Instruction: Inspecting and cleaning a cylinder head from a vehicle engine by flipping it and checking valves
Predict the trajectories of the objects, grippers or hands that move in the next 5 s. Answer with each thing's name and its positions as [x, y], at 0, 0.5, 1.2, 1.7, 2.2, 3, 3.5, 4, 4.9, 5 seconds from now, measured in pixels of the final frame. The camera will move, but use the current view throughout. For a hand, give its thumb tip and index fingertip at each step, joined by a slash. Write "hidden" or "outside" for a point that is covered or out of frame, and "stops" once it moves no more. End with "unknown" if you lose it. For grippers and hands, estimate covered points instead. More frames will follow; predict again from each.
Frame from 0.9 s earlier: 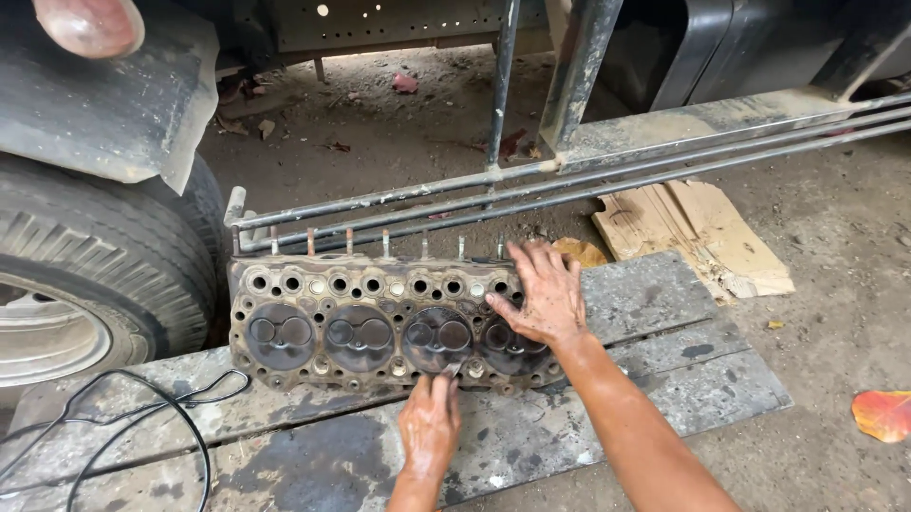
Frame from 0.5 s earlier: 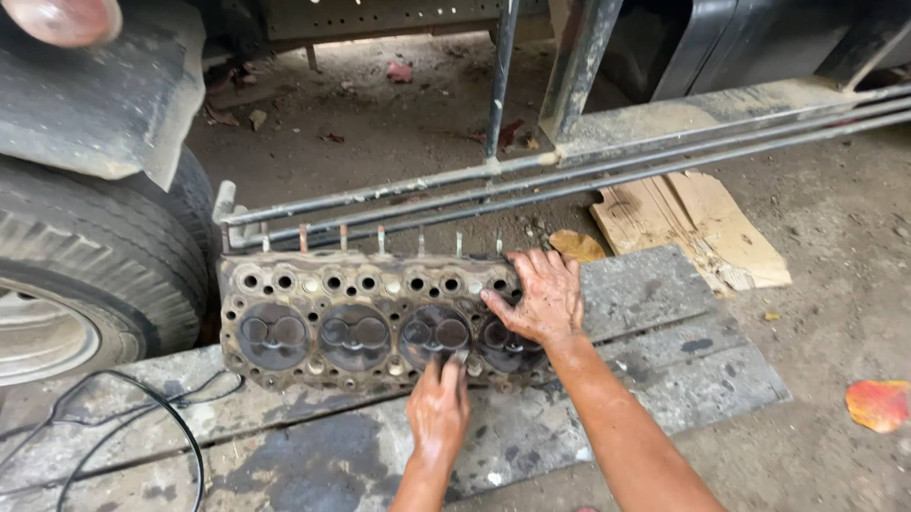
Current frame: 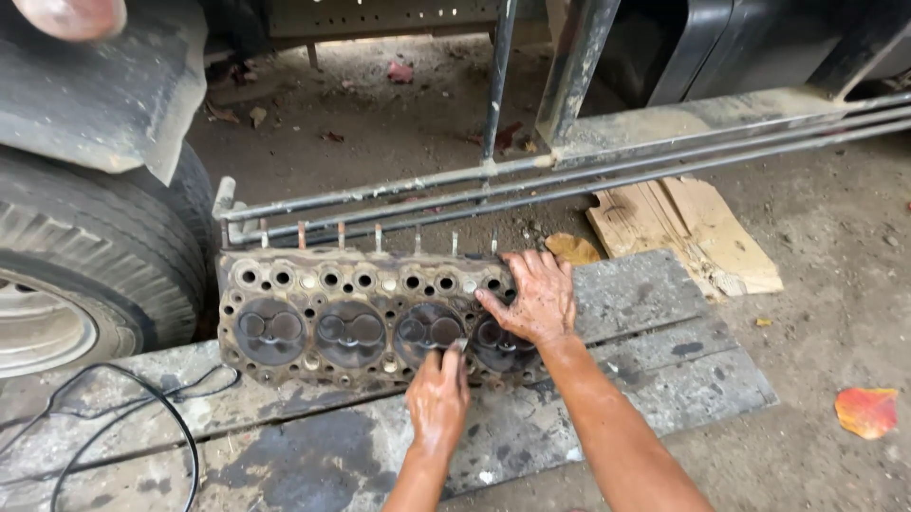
small metal scraper blade: [457, 347] [450, 366] [460, 330] [451, 310] [455, 321] [436, 298] [382, 320] [430, 352] [426, 366] [437, 358]
left hand: [456, 361]/[452, 347] [454, 380]/[451, 365] [461, 344]/[455, 338] [452, 323]/[447, 323] [453, 326]/[450, 330] [442, 317]/[438, 321] [382, 333]/[372, 329] [423, 359]/[417, 366] [426, 377]/[418, 370] [434, 368]/[428, 359]
right hand: [478, 289]/[504, 253] [478, 291]/[506, 255] [475, 285]/[502, 249] [474, 283]/[500, 247] [474, 282]/[501, 247] [472, 284]/[499, 249] [473, 285]/[498, 248] [461, 329]/[488, 245] [462, 342]/[487, 250] [458, 344]/[485, 251]

